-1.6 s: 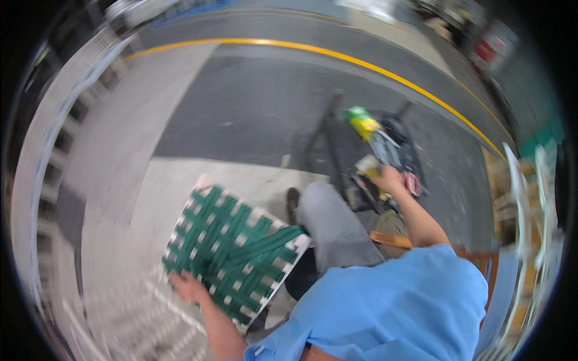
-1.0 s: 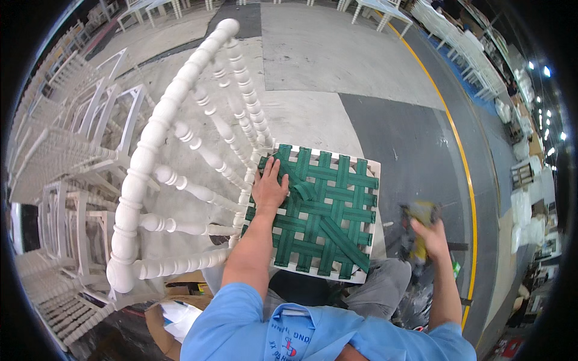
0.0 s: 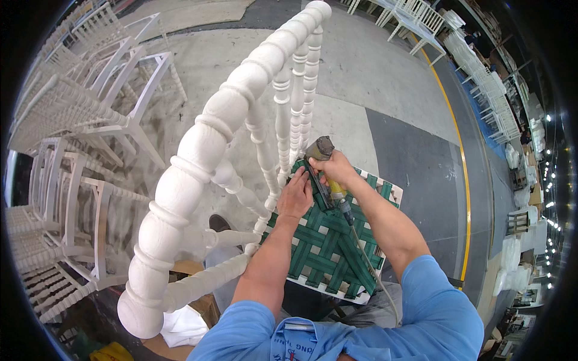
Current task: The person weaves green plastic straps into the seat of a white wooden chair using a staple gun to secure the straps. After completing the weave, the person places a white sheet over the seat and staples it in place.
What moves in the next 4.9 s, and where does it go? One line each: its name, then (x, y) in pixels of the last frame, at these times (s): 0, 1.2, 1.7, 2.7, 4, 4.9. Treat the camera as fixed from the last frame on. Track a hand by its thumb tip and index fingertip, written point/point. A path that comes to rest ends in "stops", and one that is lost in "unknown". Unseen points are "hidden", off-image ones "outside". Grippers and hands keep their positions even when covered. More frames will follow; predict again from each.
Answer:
yellow pneumatic staple gun: (328, 176) (348, 180) (447, 331) (417, 348) stops
white wooden chair with green webbing: (275, 217) (275, 217) (275, 217) (290, 171) (283, 176) (277, 165)
long green strap: (354, 260) (356, 259) (356, 255) (357, 253) (344, 255) (340, 272)
left hand: (311, 181)/(309, 171) (310, 179)/(309, 179) (315, 209)/(319, 217) (316, 251)/(317, 249) (323, 264)/(320, 266) (308, 246)/(300, 252)
right hand: (311, 161)/(317, 167) (333, 163)/(336, 166) (452, 317)/(449, 318) (358, 271)/(361, 267) (341, 252)/(337, 262) (340, 289)/(338, 291)

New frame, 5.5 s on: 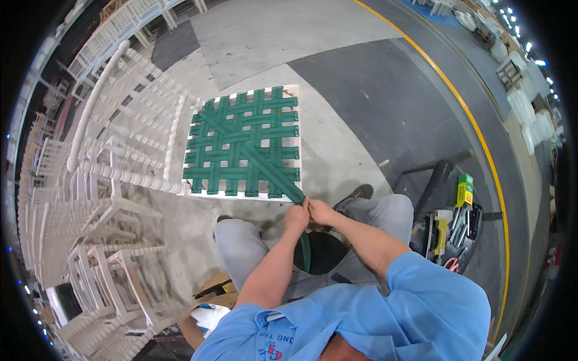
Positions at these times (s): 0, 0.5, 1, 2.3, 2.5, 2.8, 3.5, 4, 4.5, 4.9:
yellow pneumatic staple gun: (441, 233) (427, 222) (388, 192) (260, 198) (263, 190) (275, 190) (267, 191) (266, 192) (440, 226) (416, 227)
long green strap: (287, 188) (277, 197) (275, 191) (271, 184) (271, 190) (250, 192) (253, 194) (250, 194) (261, 194) (255, 207)
left hand: (306, 198)/(300, 213) (291, 198)/(285, 211) (291, 199)/(287, 209) (295, 199)/(293, 206) (292, 199)/(294, 207) (249, 173)/(259, 175) (250, 169)/(259, 170) (251, 169)/(258, 169) (263, 189)/(256, 185) (249, 187)/(251, 184)
right hand: (303, 208)/(303, 206) (425, 225)/(434, 222) (387, 185)/(390, 176) (269, 191)/(277, 186) (278, 180)/(284, 177) (281, 183)/(287, 180) (271, 189)/(278, 185) (281, 186)/(286, 182) (434, 206)/(432, 208) (421, 225)/(423, 231)

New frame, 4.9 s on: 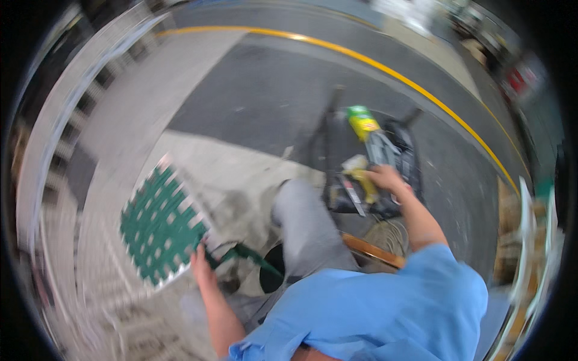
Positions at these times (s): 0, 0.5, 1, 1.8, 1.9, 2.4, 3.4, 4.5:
white wooden chair with green webbing: (131, 236) (131, 236) (131, 236) (131, 236) (131, 236) (131, 236) (142, 227) (169, 204)
long green strap: (215, 257) (208, 250) (204, 251) (199, 245) (226, 253) (245, 245) (221, 251) (255, 264)
red-handled scissors: (409, 199) (414, 202) (237, 195) (201, 211) (211, 190) (410, 189) hidden hidden
left hand: (199, 244)/(200, 241) (189, 240)/(200, 236) (183, 240)/(194, 241) (194, 242)/(205, 241) (222, 242)/(232, 244) (227, 225)/(230, 227) (210, 257)/(212, 250) (245, 256)/(251, 256)
right hand: (367, 174)/(374, 177) (412, 194)/(413, 182) (264, 199)/(251, 180) (223, 213)/(211, 203) (232, 196)/(226, 178) (404, 182)/(415, 177) (181, 172)/(189, 169) (246, 186)/(249, 187)

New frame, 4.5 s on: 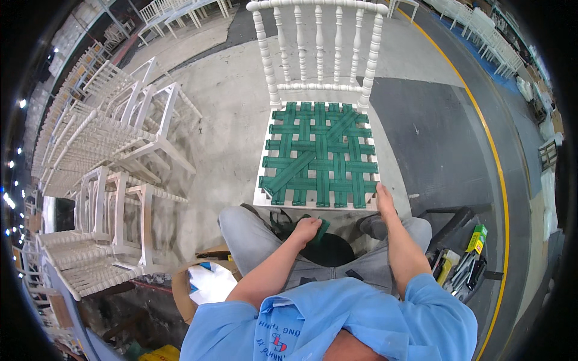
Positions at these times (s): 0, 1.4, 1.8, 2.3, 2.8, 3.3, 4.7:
long green strap: (318, 231) (374, 171) (358, 172) (321, 206) (319, 198) (332, 197) (349, 185)
left hand: (320, 218)/(322, 223) (401, 143)/(406, 128) (319, 72)/(330, 64) (328, 246)/(339, 237) (274, 133)/(281, 130) (307, 163)/(307, 160) (315, 161)/(316, 167)
right hand: (378, 182)/(374, 184) (387, 191)/(376, 182) (364, 236)/(361, 219) (383, 215)/(379, 181) (358, 248)/(359, 224) (361, 228)/(361, 225) (336, 151)/(323, 161)

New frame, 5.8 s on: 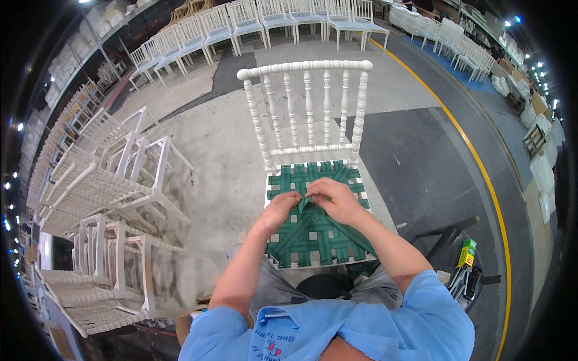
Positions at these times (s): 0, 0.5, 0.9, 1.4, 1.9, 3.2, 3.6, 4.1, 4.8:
yellow pneumatic staple gun: (444, 282) hidden hidden hidden hidden (435, 294) (436, 229) (290, 169) (287, 168)
long green strap: (325, 218) (320, 216) (324, 219) (320, 223) (315, 210) (338, 227) (333, 219) (333, 214) (330, 211)
left hand: (293, 201)/(301, 201) (287, 204)/(290, 203) (296, 208)/(292, 202) (290, 212)/(293, 215) (285, 192)/(280, 182) (280, 183)/(277, 173) (283, 186)/(278, 178) stops
right hand: (314, 201)/(310, 191) (303, 201)/(301, 194) (304, 202)/(302, 197) (301, 204)/(303, 205) (283, 177)/(284, 176) (428, 288)/(437, 286) (427, 233)/(432, 218) (283, 168)/(288, 167) (278, 169)/(284, 169)

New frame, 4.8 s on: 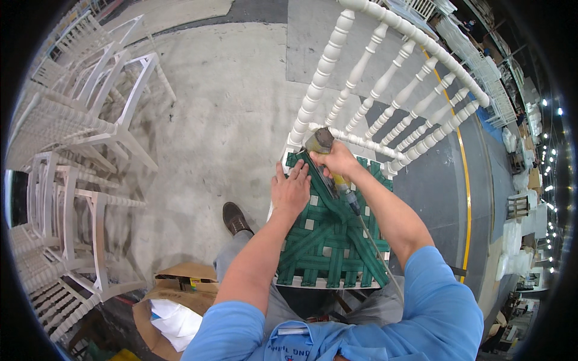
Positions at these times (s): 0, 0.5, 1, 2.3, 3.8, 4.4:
yellow pneumatic staple gun: (331, 166) (326, 167) (331, 167) (422, 312) (419, 324) (419, 324)
white wooden chair with green webbing: (345, 179) (345, 179) (345, 179) (345, 179) (345, 179) (322, 138)
long green strap: (350, 226) (350, 225) (353, 225) (354, 222) (326, 243) (318, 215)
left hand: (308, 178)/(305, 164) (308, 181)/(308, 173) (308, 179)/(306, 173) (329, 250)/(326, 257) (347, 266)/(356, 274) (287, 208)/(279, 215)
right hand: (310, 155)/(315, 155) (307, 160)/(312, 160) (311, 159)/(316, 157) (427, 299)/(420, 304) (360, 241)/(345, 244) (323, 227)/(319, 238)

